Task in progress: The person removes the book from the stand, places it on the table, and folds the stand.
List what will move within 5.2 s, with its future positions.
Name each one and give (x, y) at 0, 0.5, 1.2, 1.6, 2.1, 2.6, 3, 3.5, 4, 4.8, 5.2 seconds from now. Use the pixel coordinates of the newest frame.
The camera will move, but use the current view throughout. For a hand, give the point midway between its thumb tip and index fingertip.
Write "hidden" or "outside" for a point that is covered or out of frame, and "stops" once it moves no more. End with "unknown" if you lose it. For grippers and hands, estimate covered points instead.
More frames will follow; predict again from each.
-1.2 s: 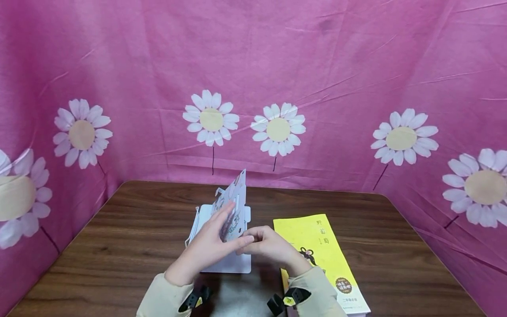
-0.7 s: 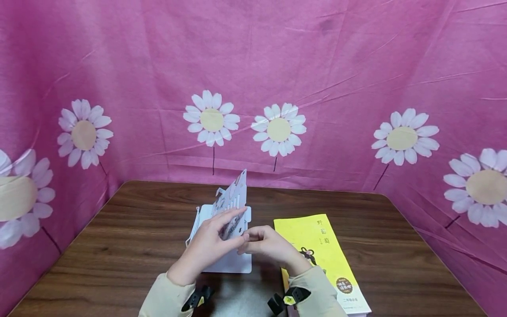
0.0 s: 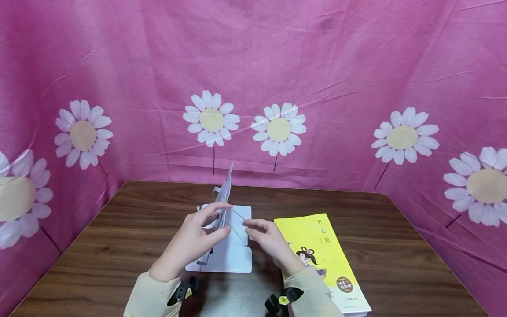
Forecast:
left hand: (234, 220) (223, 217) (217, 214) (215, 214) (221, 215) (234, 216) (243, 220) (253, 226) (262, 232) (210, 207) (196, 210)
right hand: (249, 229) (241, 235) (234, 244) (230, 252) (232, 250) (243, 226) (249, 214) (254, 210) (257, 212) (263, 216) (263, 221)

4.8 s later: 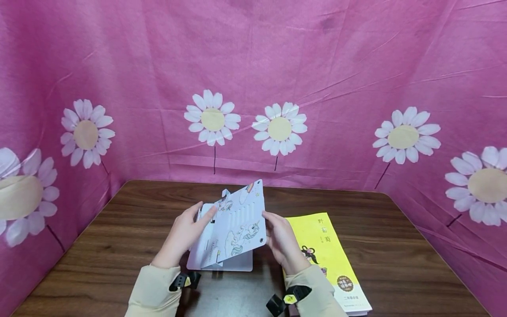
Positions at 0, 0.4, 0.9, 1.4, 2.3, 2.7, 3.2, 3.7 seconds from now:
white folding book stand: (230, 231) (226, 231) (222, 233) stops
left hand: (211, 206) (197, 209) (196, 214) (193, 214) (193, 214) (196, 216) (207, 227) (210, 231)
right hand: (263, 215) (264, 220) (263, 228) (260, 236) stops

